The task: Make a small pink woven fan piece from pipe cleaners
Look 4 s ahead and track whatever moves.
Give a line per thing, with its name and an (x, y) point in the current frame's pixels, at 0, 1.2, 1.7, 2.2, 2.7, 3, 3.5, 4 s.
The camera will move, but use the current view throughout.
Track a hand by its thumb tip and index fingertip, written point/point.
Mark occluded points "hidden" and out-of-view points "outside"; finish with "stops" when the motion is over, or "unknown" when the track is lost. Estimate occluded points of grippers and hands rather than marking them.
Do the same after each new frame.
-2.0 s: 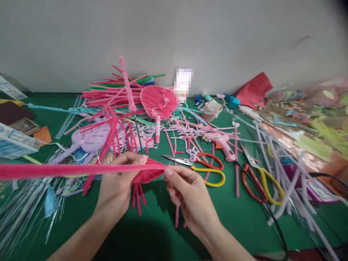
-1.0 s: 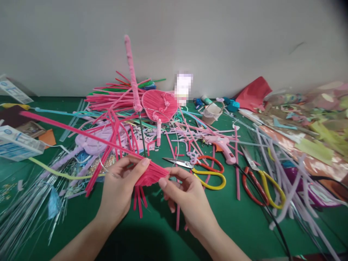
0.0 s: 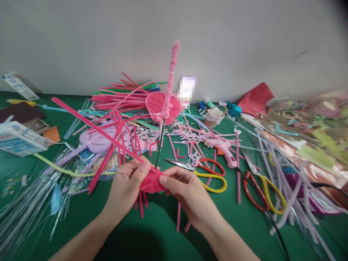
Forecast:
pink woven fan on wire hoop with handle: (153, 180) (149, 178) (150, 196) (150, 181) (161, 165) (161, 164) (164, 164) (165, 163)
pink hot glue gun: (223, 148) (223, 148) (223, 148) (223, 148) (223, 148) (221, 146) (250, 141) (206, 160)
left hand: (150, 160)/(154, 175) (158, 164)/(152, 172) (165, 188)/(155, 191) (164, 194)/(154, 187) (160, 170)/(158, 157) (161, 174)/(162, 163) (162, 176)/(163, 169) (162, 172)/(159, 173)
right hand: (157, 176)/(162, 179) (183, 161)/(182, 155) (233, 160)/(226, 159) (205, 205)/(203, 197) (227, 188)/(231, 197) (220, 152)/(232, 155) (235, 150)/(255, 147) (206, 169)/(224, 166)

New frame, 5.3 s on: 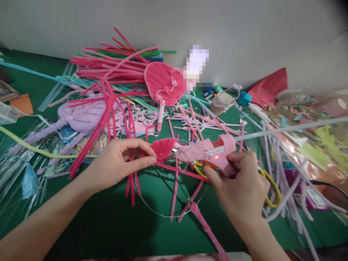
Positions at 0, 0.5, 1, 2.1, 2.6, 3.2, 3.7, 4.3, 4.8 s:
pink woven fan on wire hoop with handle: (162, 151) (162, 151) (162, 151) (161, 151) (162, 151) (159, 152) (161, 152) (163, 156) (159, 159)
pink hot glue gun: (213, 152) (213, 153) (213, 153) (213, 154) (213, 153) (226, 142) (226, 145) stops
left hand: (158, 160)/(154, 161) (158, 160)/(154, 160) (157, 160)/(153, 160) (156, 160)/(153, 160) (157, 160)/(154, 159) (158, 161)/(156, 146) (159, 159)/(158, 147) (163, 161)/(159, 147) (166, 167)/(162, 150)
right hand: (209, 159)/(226, 161) (210, 160)/(226, 161) (209, 160)/(226, 163) (208, 159)/(226, 163) (207, 161)/(226, 163) (220, 140)/(232, 140) (190, 168)/(178, 165) (191, 171)/(175, 165) (186, 173)/(173, 168)

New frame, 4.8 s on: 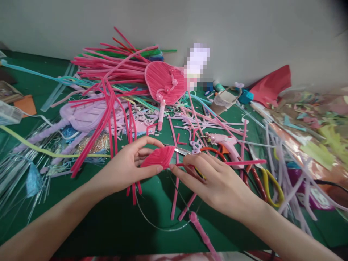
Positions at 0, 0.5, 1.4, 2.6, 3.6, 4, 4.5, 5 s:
pink woven fan on wire hoop with handle: (160, 158) (158, 161) (159, 163) (158, 164) (162, 164) (164, 170) (167, 181) (161, 172)
left hand: (167, 167)/(163, 150) (168, 167)/(164, 153) (164, 168)/(168, 155) (165, 171)/(170, 156) (166, 172)/(171, 158) (164, 178)/(173, 160) (157, 185)/(175, 171) (158, 164)/(167, 161)
right hand: (186, 172)/(174, 167) (184, 177)/(172, 172) (184, 181)/(172, 174) (188, 168)/(181, 173) (181, 153)/(181, 155) (184, 157)/(181, 161) (197, 185)/(183, 178) (171, 193)/(178, 178)

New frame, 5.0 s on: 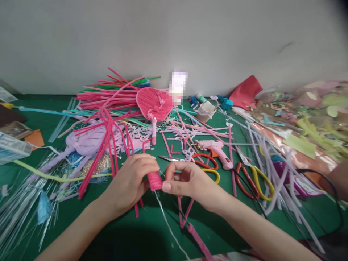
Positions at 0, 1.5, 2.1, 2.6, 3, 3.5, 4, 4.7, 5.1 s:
pink woven fan on wire hoop with handle: (155, 181) (161, 175) (158, 177) (159, 177) (160, 180) (162, 185) (162, 184) (163, 181) (156, 181)
left hand: (153, 175)/(160, 171) (166, 182)/(161, 165) (168, 182)/(161, 167) (169, 183)/(162, 170) (168, 187)/(164, 172) (167, 196)/(165, 175) (165, 195)/(165, 175) (166, 190)/(168, 170) (157, 185)/(163, 172)
right hand: (160, 195)/(170, 185) (175, 181)/(171, 185) (173, 184)/(171, 187) (180, 164)/(180, 168) (172, 160)/(172, 163) (179, 169)/(178, 171) (179, 177)/(183, 181) (173, 189)/(172, 180) (158, 202)/(157, 196)

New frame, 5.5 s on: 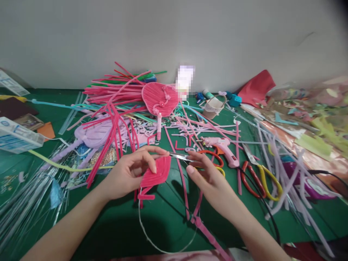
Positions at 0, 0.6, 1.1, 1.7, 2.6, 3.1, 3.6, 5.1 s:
pink woven fan on wire hoop with handle: (157, 173) (159, 164) (143, 171) (170, 156) (164, 152) (165, 155) (165, 157) (162, 164)
left hand: (160, 177)/(153, 175) (158, 160)/(164, 149) (154, 161)/(157, 148) (146, 154)/(152, 155) (153, 161)/(146, 162) (153, 158)/(153, 158) (154, 161)/(154, 155) (155, 163)/(154, 165)
right hand: (186, 165)/(186, 153) (187, 148)/(183, 156) (149, 152)/(147, 156) (138, 161)/(137, 172) (172, 148)/(178, 141) (174, 154)/(178, 142) (170, 156)/(174, 146) (167, 164)/(170, 151)

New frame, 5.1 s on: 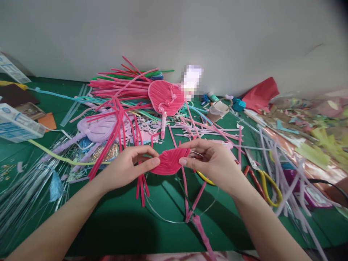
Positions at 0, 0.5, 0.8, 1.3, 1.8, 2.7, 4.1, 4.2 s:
pink woven fan on wire hoop with handle: (169, 162) (167, 166) (165, 167) (166, 169) (166, 170) (166, 173) (161, 157) (161, 155)
left hand: (162, 162)/(160, 163) (165, 165)/(160, 169) (164, 160)/(159, 168) (164, 163)/(160, 170) (165, 164)/(160, 170) (166, 165)/(161, 171) (168, 166)/(166, 168) (166, 160)/(166, 164)
right hand: (176, 163)/(177, 150) (172, 169)/(174, 154) (170, 167)/(171, 156) (175, 154)/(177, 161) (172, 158)/(174, 165) (169, 161)/(171, 168) (165, 158)/(169, 156) (169, 155)/(174, 151)

